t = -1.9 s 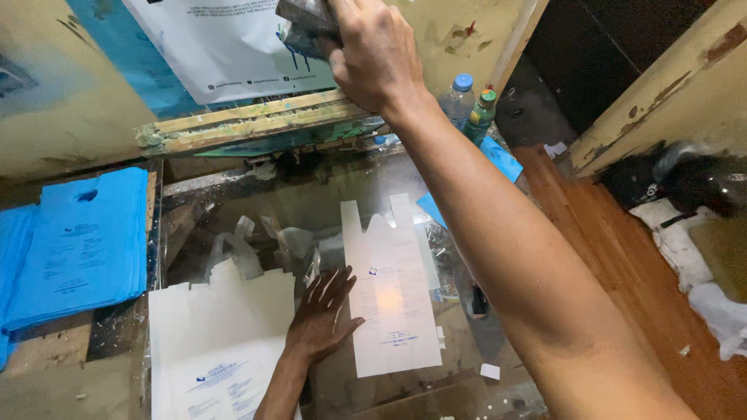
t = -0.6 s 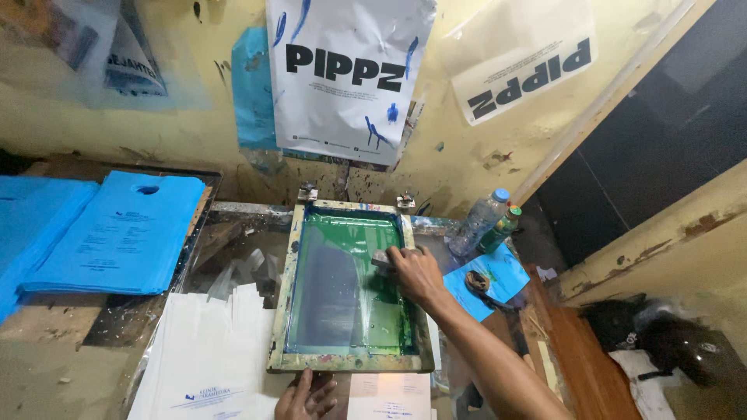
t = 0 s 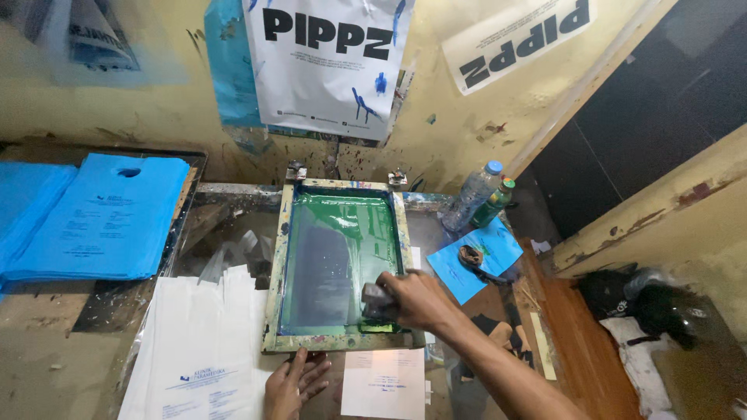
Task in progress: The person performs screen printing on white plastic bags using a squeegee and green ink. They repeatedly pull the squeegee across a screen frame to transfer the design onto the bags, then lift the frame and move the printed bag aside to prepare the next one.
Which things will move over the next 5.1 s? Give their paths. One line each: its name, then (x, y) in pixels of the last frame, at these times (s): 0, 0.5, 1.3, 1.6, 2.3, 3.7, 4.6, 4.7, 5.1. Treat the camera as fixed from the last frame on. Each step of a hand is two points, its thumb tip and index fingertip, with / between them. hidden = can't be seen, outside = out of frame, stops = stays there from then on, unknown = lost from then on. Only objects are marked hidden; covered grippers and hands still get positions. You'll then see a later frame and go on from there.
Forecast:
squeegee: (381, 302) (389, 244) (406, 92) (400, 93) (409, 101) (420, 88) (411, 99) (413, 96) (416, 213)
wooden screen printing frame: (343, 265) (348, 260) (345, 158) (360, 161) (368, 166) (362, 151) (354, 155) (357, 155) (353, 251)
white plastic bag: (384, 380) (384, 380) (376, 330) outside outside hidden hidden hidden hidden
white plastic bag: (204, 354) (204, 354) (204, 354) (204, 354) (208, 391) (402, 335) (404, 329) (406, 326) (388, 376)
left hand: (304, 354)/(313, 362) (298, 342)/(311, 349) (347, 305)/(349, 295) outside outside/(230, 395) (369, 358)/(369, 314) (370, 355)/(370, 311) (368, 334)/(366, 295) (316, 330)/(315, 331)
right hand: (399, 316)/(386, 291) (400, 264)/(395, 238) (419, 125)/(419, 84) (395, 108)/(393, 76) (426, 116)/(409, 89) (431, 119)/(432, 81) (420, 112)/(437, 100) (420, 116)/(438, 95) (422, 233)/(432, 208)

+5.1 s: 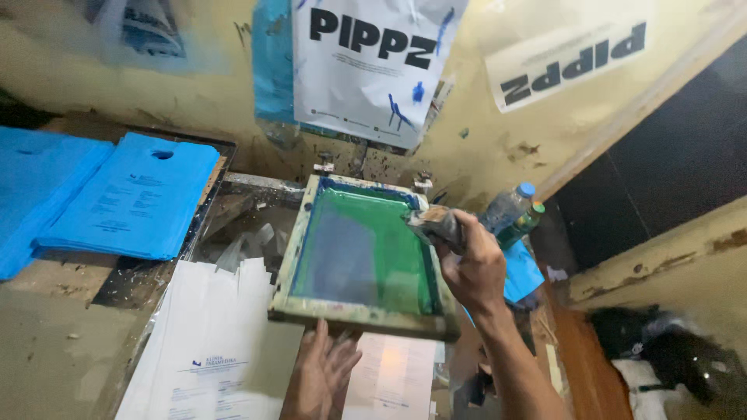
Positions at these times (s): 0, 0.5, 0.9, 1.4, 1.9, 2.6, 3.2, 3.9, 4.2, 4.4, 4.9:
squeegee: (435, 226) (391, 260) (398, 306) (394, 293) (402, 260) (452, 100) stops
wooden screen printing frame: (366, 257) (355, 269) (357, 268) (357, 268) (362, 267) (385, 169) (397, 176) (387, 171) (383, 173) (382, 174) (388, 167)
white plastic bag: (391, 379) (391, 379) (391, 379) (391, 379) (391, 379) (394, 353) outside (183, 344) stops
white plastic bag: (216, 350) (216, 350) (216, 350) (216, 350) (216, 350) (216, 350) (216, 350) (315, 345) (393, 347) (392, 354) (398, 344)
left hand: (321, 332)/(319, 332) (314, 354)/(321, 360) (316, 355)/(320, 362) (311, 355)/(317, 362) (311, 351)/(319, 362) (378, 301)/(380, 298) outside (335, 387)/(344, 358) (423, 413)/(419, 364) (374, 371)/(382, 340) (364, 361)/(373, 324)
right hand: (440, 247)/(453, 223) (395, 275)/(395, 254) (400, 324)/(406, 300) (402, 309)/(398, 285) (417, 280)/(406, 253) (453, 125)/(466, 93) (454, 125)/(465, 99) (458, 137)/(467, 100) (448, 130)/(463, 101) stops

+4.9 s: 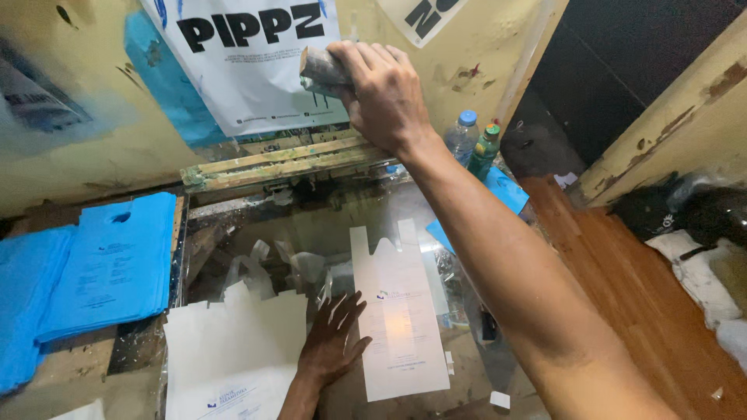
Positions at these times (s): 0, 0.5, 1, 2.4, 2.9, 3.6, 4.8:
squeegee: (324, 72) (324, 73) (325, 74) (359, 228) (375, 291) (343, 132) (351, 67)
wooden screen printing frame: (292, 165) (292, 167) (293, 166) (337, 261) (330, 262) (288, 199) (327, 151)
white plastic bag: (399, 317) (400, 316) (400, 316) (385, 369) (385, 369) (375, 326) outside
white plastic bag: (233, 362) (233, 362) (233, 362) (233, 362) (233, 362) (233, 362) (246, 396)
left hand: (370, 345)/(365, 309) (370, 344)/(367, 309) (370, 344)/(365, 309) (322, 352)/(334, 350) (316, 356)/(330, 359) (334, 267)/(343, 249) outside/(268, 393)
right hand: (340, 97)/(335, 62) (339, 100)/(335, 62) (338, 102)/(336, 66) (380, 240)/(360, 223) (381, 309)/(378, 281) (353, 150)/(347, 120) (373, 92)/(367, 50)

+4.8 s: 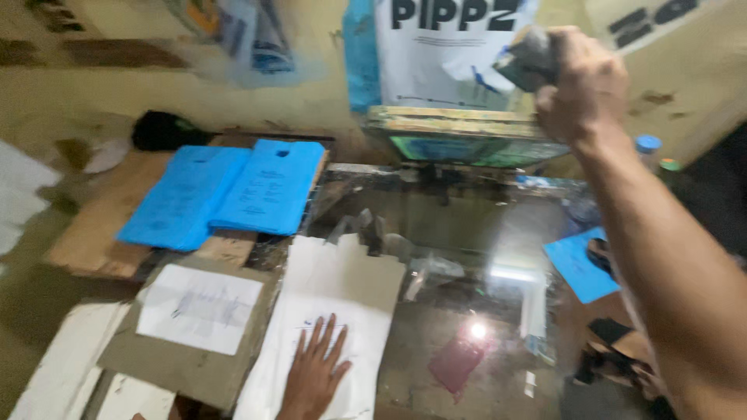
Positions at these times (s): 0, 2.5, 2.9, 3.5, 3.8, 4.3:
squeegee: (528, 61) hidden (497, 77) (472, 208) (466, 236) (462, 288)
wooden screen printing frame: (473, 135) hidden (441, 134) (437, 240) (436, 237) (432, 237)
white plastic bag: (330, 327) (476, 310) (465, 356) stops
left hand: (354, 367)/(349, 331) (448, 329)/(455, 291) (435, 273)/(434, 239) (398, 316)/(402, 322) stops

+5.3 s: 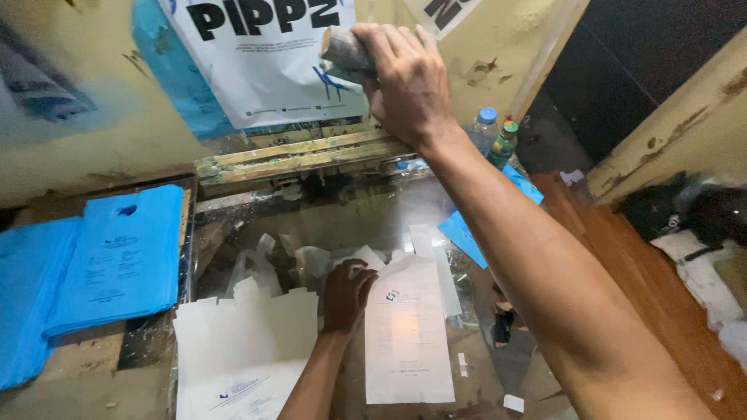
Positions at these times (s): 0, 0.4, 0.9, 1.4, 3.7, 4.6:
squeegee: (347, 56) (344, 57) (356, 67) (342, 60) hidden (378, 268)
wooden screen printing frame: (309, 160) (330, 156) (331, 160) (306, 159) (308, 147) (338, 247)
white plastic bag: (406, 327) (209, 388) outside outside hidden hidden
white plastic bag: (245, 359) (245, 359) (247, 410) (369, 328) outside outside
left hand: (371, 281)/(372, 278) outside outside/(256, 412) (394, 357)/(388, 327) (355, 312)/(357, 279) (323, 345)/(336, 343)
right hand: (363, 83)/(358, 46) (365, 80)/(359, 46) (374, 88)/(372, 51) (362, 87)/(352, 47) (399, 100)/(408, 118) (386, 284)/(378, 260)

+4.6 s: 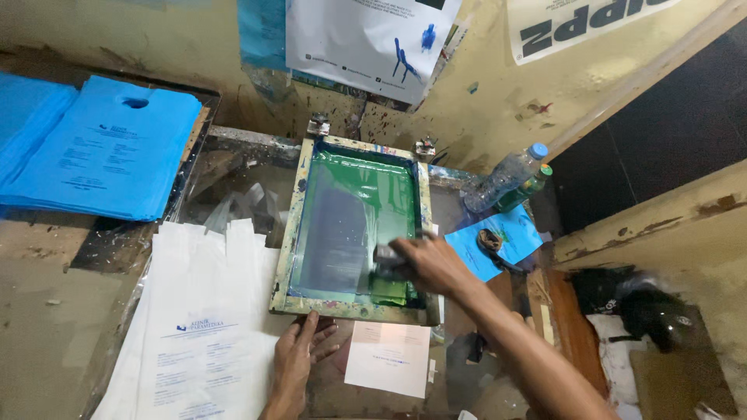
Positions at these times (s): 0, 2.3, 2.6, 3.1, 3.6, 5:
squeegee: (391, 262) (466, 67) (473, 66) (477, 53) (484, 49) (487, 54)
wooden screen printing frame: (358, 229) (407, 130) (410, 135) (397, 121) stops
white plastic bag: (210, 327) hidden hidden (330, 314) (400, 324) (414, 314)
left hand: (315, 321)/(325, 323) (249, 410)/(236, 363) (220, 406)/(214, 371) (356, 352)/(361, 324) (388, 341)/(396, 306) (379, 320)/(386, 284)
right hand: (394, 281)/(394, 254) (478, 80)/(493, 49) (482, 93)/(503, 65) (480, 88)/(499, 41) (483, 86)/(503, 44) (481, 90)/(508, 52)

